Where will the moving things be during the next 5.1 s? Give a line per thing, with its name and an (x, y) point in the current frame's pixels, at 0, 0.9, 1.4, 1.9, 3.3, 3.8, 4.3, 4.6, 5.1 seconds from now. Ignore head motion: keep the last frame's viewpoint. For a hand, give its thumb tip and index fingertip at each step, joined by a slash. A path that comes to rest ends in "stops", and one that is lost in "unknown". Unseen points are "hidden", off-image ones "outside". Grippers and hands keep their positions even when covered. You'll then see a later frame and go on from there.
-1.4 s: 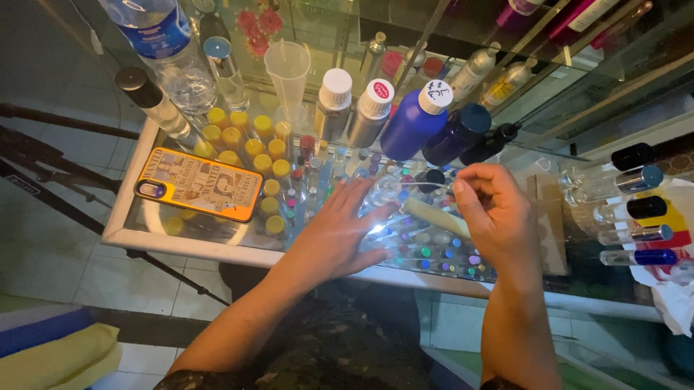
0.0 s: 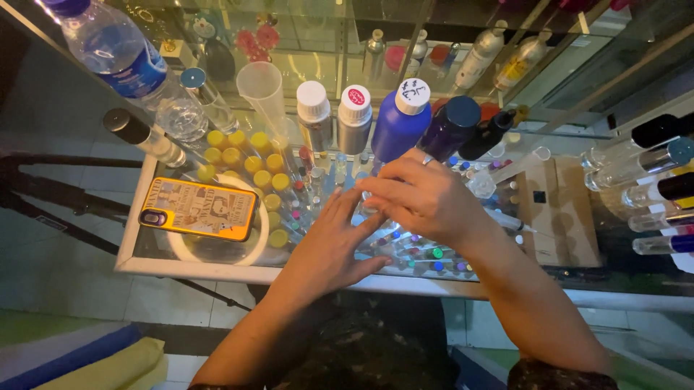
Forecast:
black bottle cap: (420, 183) (420, 183) (420, 183) (420, 183) (420, 183) (424, 186) (405, 181) (383, 189) (380, 192)
left hand: (389, 258)/(391, 211) (389, 258)/(391, 213) (388, 258)/(393, 212) (388, 256)/(394, 210) (389, 255)/(392, 212) (387, 255)/(393, 214) (387, 253)/(384, 222) (385, 242)/(375, 225) (383, 239)/(365, 229)
right hand: (366, 199)/(361, 188) (365, 202)/(360, 188) (370, 201)/(359, 192) (366, 203)/(353, 190) (414, 167)/(409, 157) (431, 193)/(417, 173) (401, 198)/(397, 165) (383, 209)/(382, 179) (380, 214)/(376, 187)

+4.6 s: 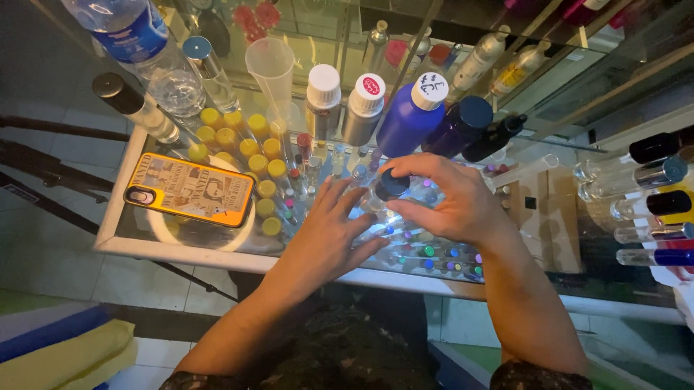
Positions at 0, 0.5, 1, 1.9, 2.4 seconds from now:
small clear glass perfume bottle: (376, 200) (374, 201) (356, 210) (249, 149) (244, 134)
black bottle cap: (391, 184) (388, 187) (368, 196) (241, 119) (234, 101)
left hand: (385, 238)/(375, 220) (384, 235)/(365, 224) (362, 216)/(356, 184) (264, 154)/(235, 110) (246, 137)/(223, 91)
right hand: (389, 205)/(392, 174) (384, 209)/(385, 182) (356, 216)/(368, 181) (372, 193)/(362, 198) (370, 198)/(362, 198)

